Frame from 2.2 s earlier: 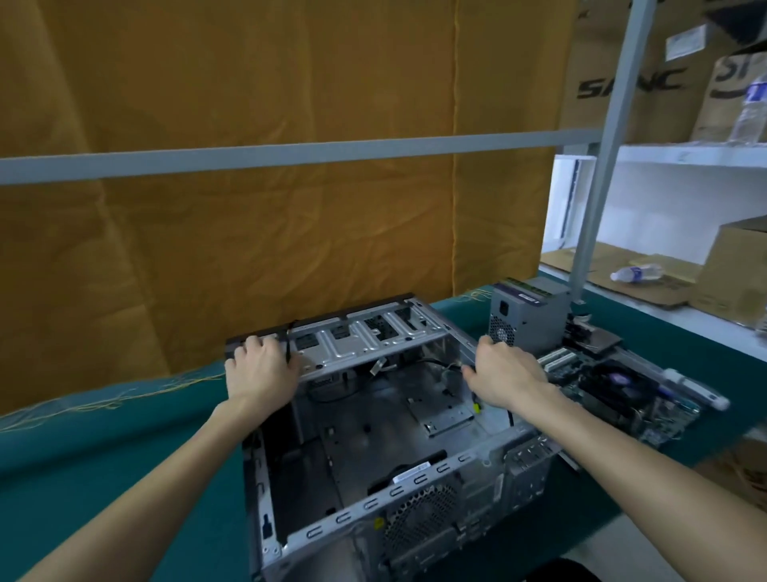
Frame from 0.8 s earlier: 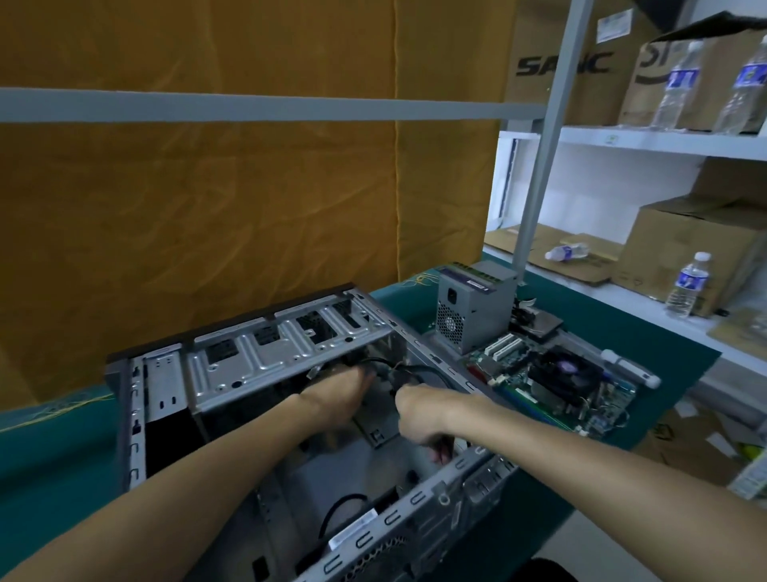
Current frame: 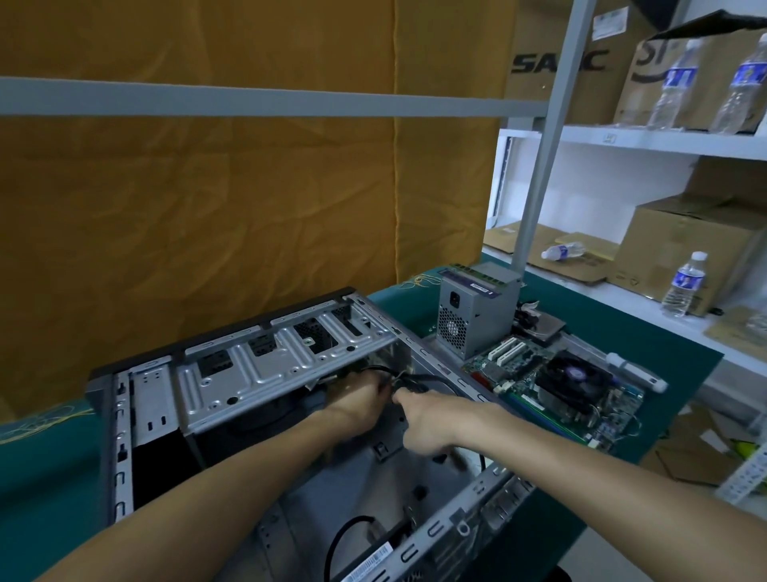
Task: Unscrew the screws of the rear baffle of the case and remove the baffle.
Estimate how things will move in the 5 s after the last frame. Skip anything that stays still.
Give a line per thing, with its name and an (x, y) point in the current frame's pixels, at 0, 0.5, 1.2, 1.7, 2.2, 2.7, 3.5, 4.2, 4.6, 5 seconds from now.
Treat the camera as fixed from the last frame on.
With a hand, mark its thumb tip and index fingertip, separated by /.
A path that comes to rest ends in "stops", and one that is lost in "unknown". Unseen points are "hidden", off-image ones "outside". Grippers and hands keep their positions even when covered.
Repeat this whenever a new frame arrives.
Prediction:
open metal computer case: (300, 456) (300, 456) (300, 456) (300, 456) (304, 446) (276, 430) (297, 411) (289, 438) (282, 447) (273, 438)
white and grey screwdriver: (627, 368) (627, 368) (627, 368) (627, 368) (627, 368) (627, 368) (612, 353) (539, 347) (472, 369) (465, 357)
bundle of black cables: (395, 382) (384, 385) (405, 397) (413, 397) (386, 378) stops
left hand: (388, 380)/(382, 402) (333, 382)/(313, 376) (387, 401)/(400, 421) (412, 404)/(410, 404) (368, 367)/(374, 346) (376, 379)/(373, 355) (487, 377)/(465, 403) (480, 372)/(451, 404) (430, 476)/(414, 472) (408, 474)/(378, 489)
right hand: (421, 427)/(400, 393) (427, 343)/(429, 344) (420, 350)/(439, 364) (417, 350)/(437, 361) (455, 389)/(464, 384) (452, 365)/(454, 369) (602, 353)/(619, 348) (511, 346)/(519, 370) (447, 373)/(474, 369) (442, 363)/(460, 365)

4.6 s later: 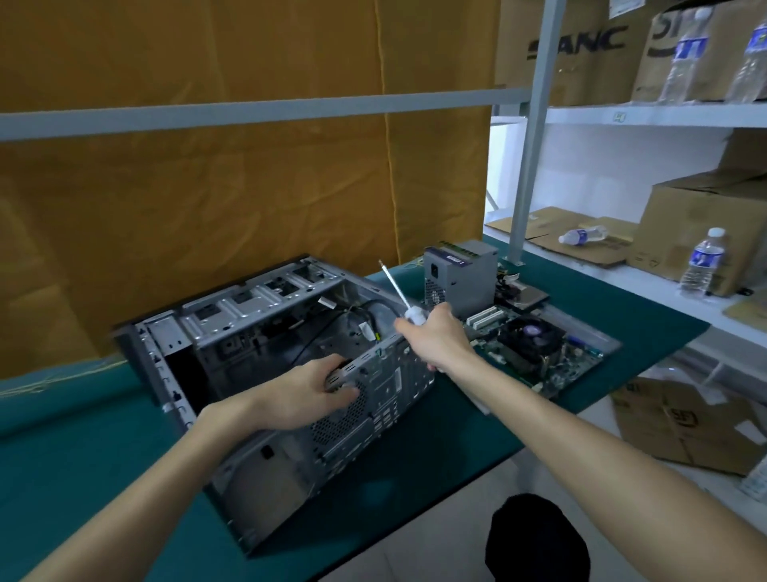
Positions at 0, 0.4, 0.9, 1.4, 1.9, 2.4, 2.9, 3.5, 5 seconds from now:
white and grey screwdriver: (413, 312) (403, 306) (372, 326) (414, 461) (428, 485) (419, 517) (413, 509) (412, 521) (417, 534)
left hand: (364, 381)/(357, 383) (348, 379)/(328, 391) (333, 402)/(318, 392) (342, 473)/(315, 458) (342, 437)/(335, 452) (339, 450)/(330, 449) (342, 452)/(336, 443) (342, 451)/(335, 446) (370, 455)/(382, 453)
right hand: (398, 318)/(427, 318) (395, 311)/(415, 315) (365, 333)/(378, 347) (392, 435)/(408, 457) (404, 471)/(423, 485) (402, 492)/(411, 502) (401, 484)/(405, 497) (392, 487)/(394, 506) (407, 501)/(426, 514)

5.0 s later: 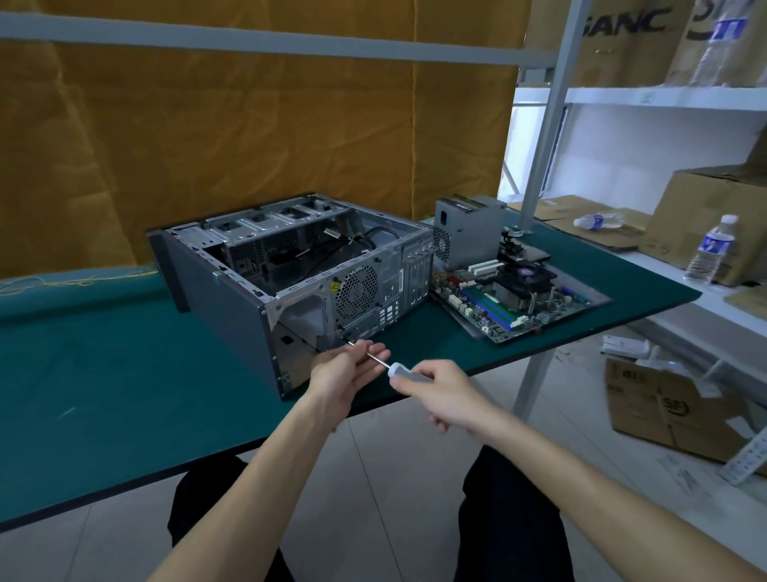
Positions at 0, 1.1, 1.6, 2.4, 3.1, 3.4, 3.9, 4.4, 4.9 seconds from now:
left hand: (366, 345)/(376, 346) (366, 340)/(372, 347) (364, 344)/(371, 346) (357, 338)/(370, 340) (359, 345)/(370, 344) (359, 346)/(363, 344) (356, 342)/(361, 339) stops
right hand: (393, 374)/(408, 389) (392, 368)/(410, 386) (387, 379)/(402, 385) (390, 379)/(400, 389) (386, 367)/(387, 396) (381, 374)/(389, 391) (389, 366)/(392, 392) (397, 381)/(411, 383) (412, 376)/(412, 354)

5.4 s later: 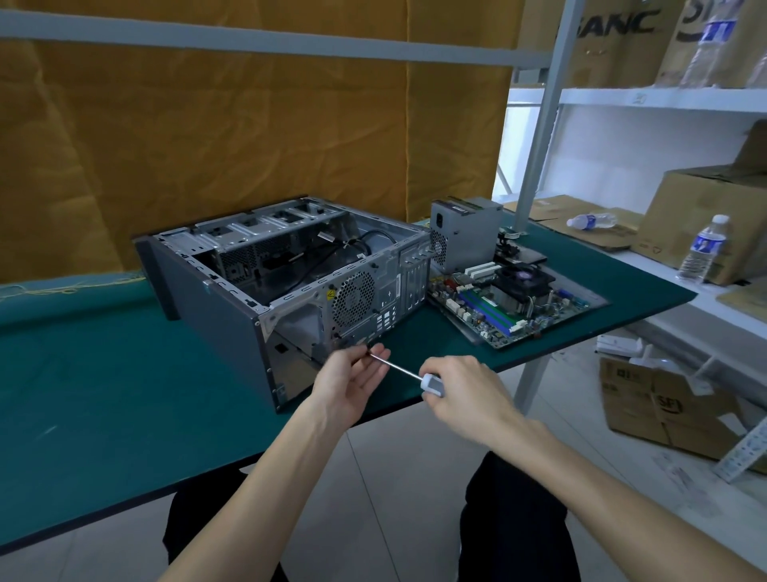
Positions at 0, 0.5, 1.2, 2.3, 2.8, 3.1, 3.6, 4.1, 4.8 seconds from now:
white and grey screwdriver: (428, 383) (489, 375) (545, 285) (603, 283) (622, 276) (615, 280) (579, 274) (564, 273) (557, 278)
motherboard with black cooling fan: (508, 301) (508, 301) (506, 297) (560, 300) (574, 292) (568, 293) (538, 289) (526, 290) (527, 294)
left hand: (369, 352)/(374, 349) (407, 344)/(407, 344) (451, 308)/(455, 310) (465, 299)/(467, 296) (513, 263)/(545, 238) (514, 268)/(546, 251) (504, 258)/(544, 246) (507, 257)/(538, 239) (458, 294)/(471, 284)
right hand: (428, 385)/(422, 381) (487, 388)/(484, 385) (512, 285)/(569, 262) (572, 288)/(599, 287) (594, 280)/(612, 265) (590, 281)/(613, 273) (557, 275)/(578, 275) (539, 270)/(562, 266) (539, 277)/(576, 251)

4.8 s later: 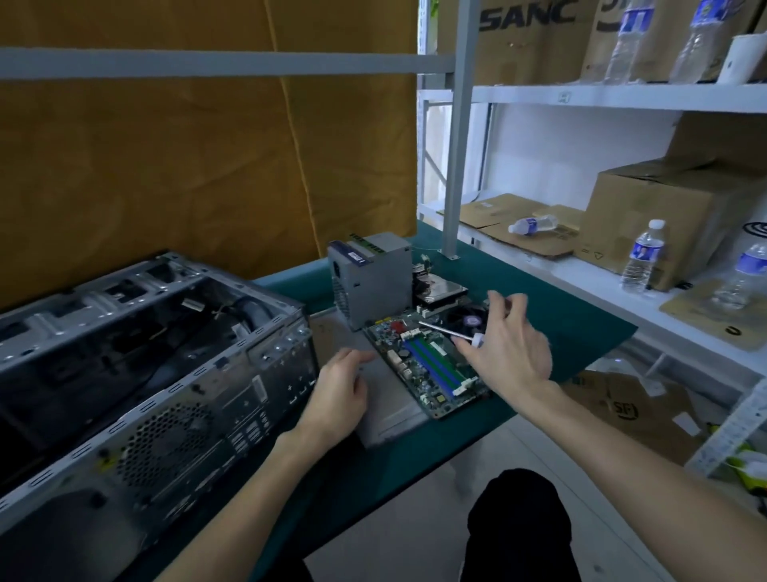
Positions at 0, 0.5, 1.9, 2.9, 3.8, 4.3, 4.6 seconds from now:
open metal computer case: (144, 390) (94, 411) (121, 435) (118, 437) (90, 452) stops
white and grey screwdriver: (475, 340) (317, 322) (271, 530) (262, 567) (223, 563) outside outside
motherboard with black cooling fan: (443, 358) (460, 348) stops
left hand: (351, 378)/(370, 359) (219, 370)/(200, 359) (189, 519)/(154, 497) (188, 505)/(162, 490) (181, 534)/(189, 549) (210, 520)/(233, 520) (210, 521)/(237, 510)
right hand: (453, 341)/(493, 303) (277, 316)/(312, 308) (244, 523)/(289, 539) (232, 534)/outside (232, 569)/(235, 502) outside outside

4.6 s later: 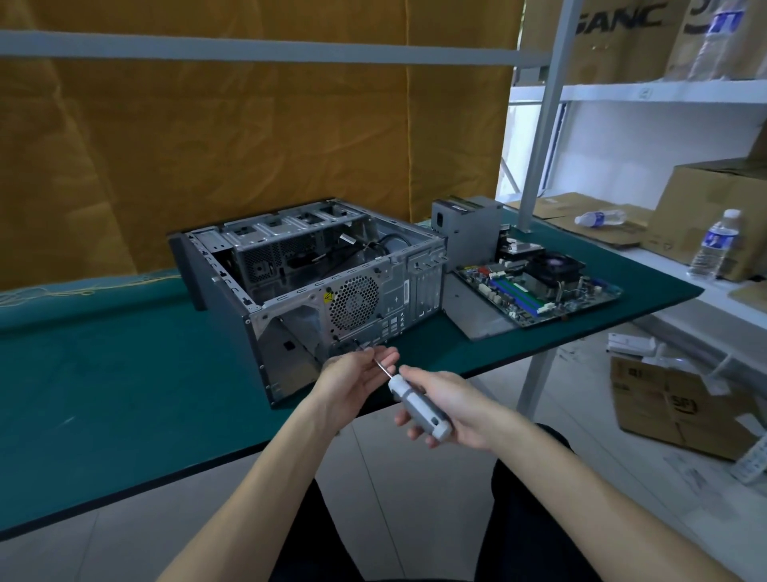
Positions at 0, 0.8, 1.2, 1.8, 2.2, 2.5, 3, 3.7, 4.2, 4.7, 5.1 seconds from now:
left hand: (372, 353)/(388, 352) (374, 351)/(386, 350) (372, 355)/(384, 354) (381, 350)/(385, 358) (380, 349)/(385, 355) (373, 348)/(383, 350) (362, 341)/(372, 337) stops
right hand: (395, 371)/(392, 395) (403, 371)/(393, 398) (398, 374)/(394, 398) (400, 380)/(410, 395) (392, 395)/(399, 403) (391, 373)/(386, 390) (395, 383)/(392, 398) (397, 382)/(405, 397) (408, 384)/(418, 395) (412, 389)/(416, 378) (413, 385)/(415, 380)

